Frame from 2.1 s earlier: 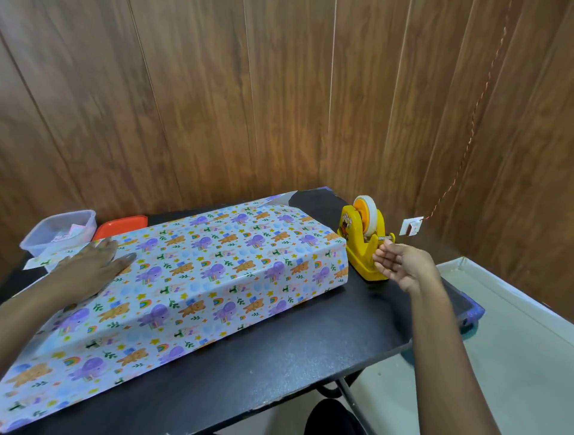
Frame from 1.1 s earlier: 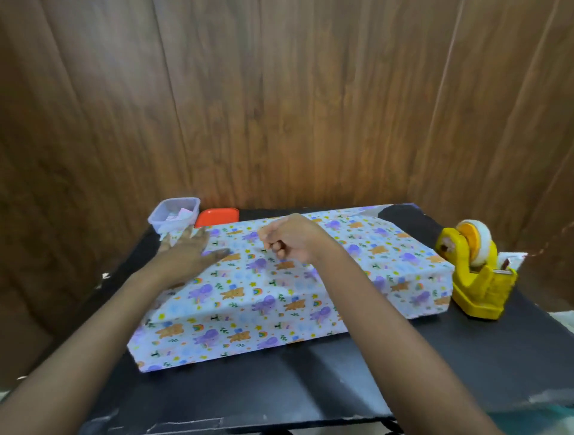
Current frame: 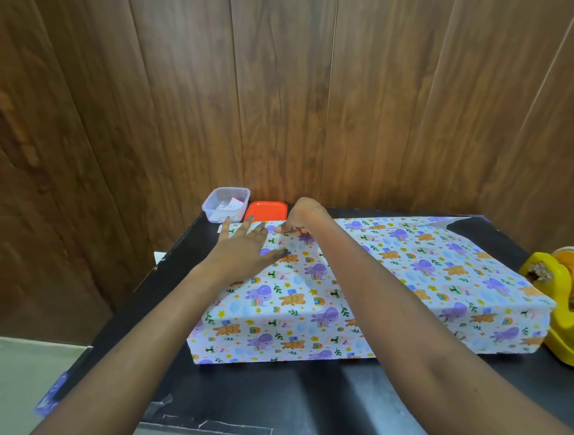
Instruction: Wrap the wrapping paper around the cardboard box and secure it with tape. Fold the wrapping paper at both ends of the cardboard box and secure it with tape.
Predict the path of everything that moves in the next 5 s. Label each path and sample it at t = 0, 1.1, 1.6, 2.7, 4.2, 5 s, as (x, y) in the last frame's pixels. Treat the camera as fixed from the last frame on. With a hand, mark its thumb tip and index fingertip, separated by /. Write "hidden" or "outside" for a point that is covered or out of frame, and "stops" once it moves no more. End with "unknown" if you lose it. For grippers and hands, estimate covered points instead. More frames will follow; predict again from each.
cardboard box in patterned wrapping paper: (368, 287) (372, 305) (398, 323) (395, 246) (417, 258) (404, 239)
left hand: (285, 249)/(268, 224) (317, 304)/(278, 273) (342, 307)/(327, 312) (336, 252)/(359, 252) (349, 269)/(374, 245) (363, 224)/(360, 206)
right hand: (276, 231)/(295, 232) (431, 241)/(430, 261) (479, 292)/(453, 303) (414, 194)/(392, 194) (441, 307)/(433, 256) (413, 224)/(404, 196)

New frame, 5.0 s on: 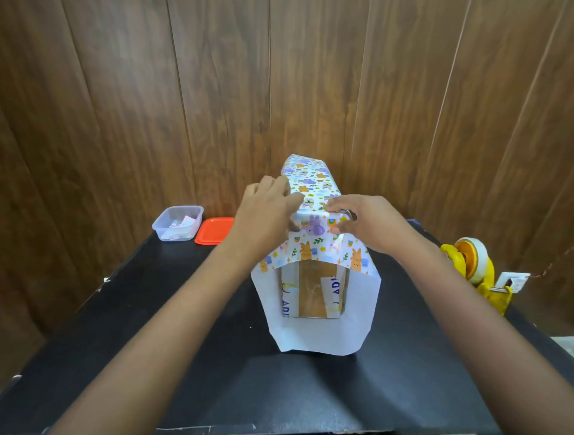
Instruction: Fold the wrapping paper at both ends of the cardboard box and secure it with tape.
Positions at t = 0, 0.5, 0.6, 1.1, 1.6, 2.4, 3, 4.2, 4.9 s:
left hand: (291, 228)/(286, 212) (273, 216)/(292, 194) (277, 218)/(291, 195) (295, 223)/(322, 191) (293, 224)/(324, 194) (290, 228)/(314, 198) (289, 227)/(314, 197) (304, 227)/(325, 192) (303, 229)/(323, 195)
right hand: (331, 224)/(324, 201) (329, 220)/(318, 198) (339, 220)/(325, 200) (343, 224)/(324, 198) (499, 280)/(502, 296) (496, 293)/(497, 302) (459, 288)/(459, 292) (315, 253)/(339, 246) (317, 245)/(318, 279)

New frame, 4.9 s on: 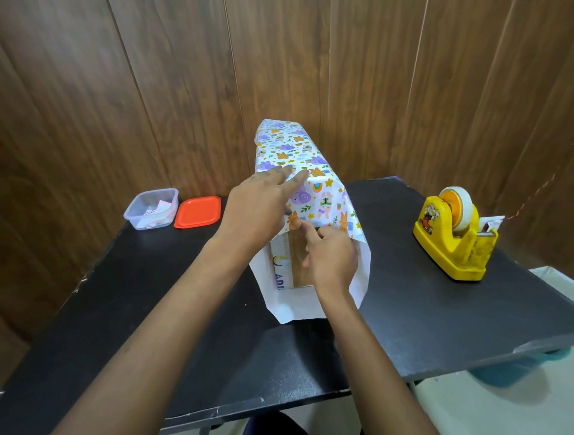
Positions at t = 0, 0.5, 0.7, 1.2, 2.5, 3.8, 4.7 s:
cardboard box in patterned wrapping paper: (300, 203) (298, 204) (297, 204) (298, 206) (310, 223) (294, 205) (295, 207)
left hand: (287, 198)/(305, 158) (297, 199)/(301, 160) (291, 194)/(274, 167) (245, 188)/(276, 199) (222, 242)/(261, 241) (255, 245)/(266, 244) (283, 219)/(285, 158)
right hand: (304, 213)/(308, 247) (335, 206)/(336, 230) (362, 167)/(352, 187) (329, 222)/(323, 236) (363, 199)/(352, 210) (313, 173)/(306, 172) (326, 213)/(286, 164)

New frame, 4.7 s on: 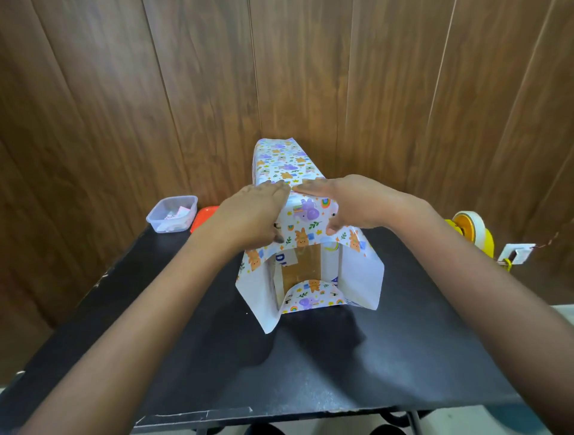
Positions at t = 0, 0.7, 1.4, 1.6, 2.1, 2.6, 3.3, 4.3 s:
left hand: (286, 233)/(292, 175) (286, 231)/(330, 187) (299, 228)/(328, 177) (298, 229)/(327, 178) (294, 230)/(324, 182) (276, 249)/(319, 193) (289, 214)/(291, 185) (289, 231)/(329, 198)
right hand: (327, 230)/(292, 181) (324, 226)/(315, 176) (479, 249)/(488, 260) (480, 246)/(488, 249) (494, 265)/(483, 274) (467, 272)/(459, 270) (308, 206)/(311, 170) (332, 224)/(321, 150)

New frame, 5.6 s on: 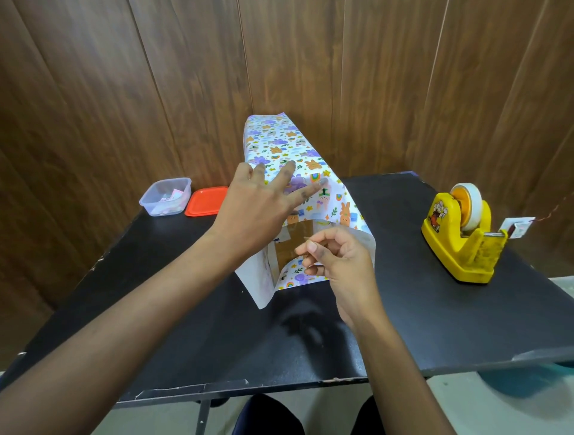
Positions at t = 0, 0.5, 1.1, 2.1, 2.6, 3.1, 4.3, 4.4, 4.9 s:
cardboard box in patterned wrapping paper: (291, 197) (293, 196) (292, 196) (294, 197) (256, 205) (298, 218) stops
left hand: (277, 208)/(312, 173) (279, 205)/(312, 172) (279, 208)/(310, 174) (300, 203)/(292, 169) (251, 196)/(240, 150) (252, 253)/(260, 221) (265, 241)/(269, 238) (268, 243)/(270, 238) (276, 250)/(268, 265)
right hand: (308, 244)/(309, 244) (300, 224)/(298, 231) (295, 222)/(308, 245) (394, 154)/(385, 194) (337, 225)/(323, 236) (363, 208)/(351, 207) (349, 223)/(347, 229) (348, 227)/(346, 233) (340, 243)/(336, 243)

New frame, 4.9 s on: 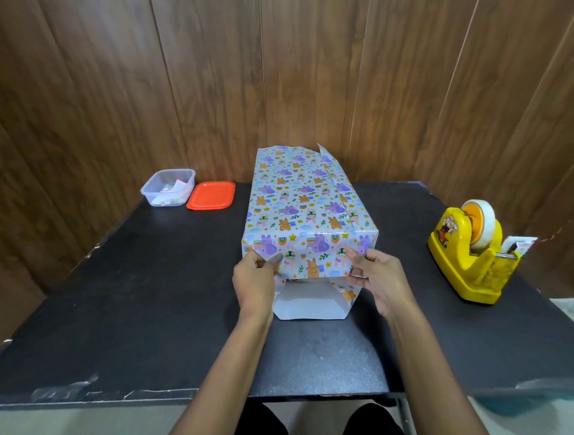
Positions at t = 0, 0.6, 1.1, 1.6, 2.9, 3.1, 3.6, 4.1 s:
left hand: (280, 253)/(270, 268) (271, 266)/(278, 271) (301, 241)/(289, 219) (303, 255)/(341, 233) (302, 265)/(342, 230) stops
right hand: (346, 251)/(342, 251) (338, 254)/(344, 267) (339, 253)/(344, 266) (337, 253)/(349, 274) (496, 240)/(508, 254) (491, 247)/(503, 250) (500, 264)/(497, 268) (483, 290)/(483, 288)

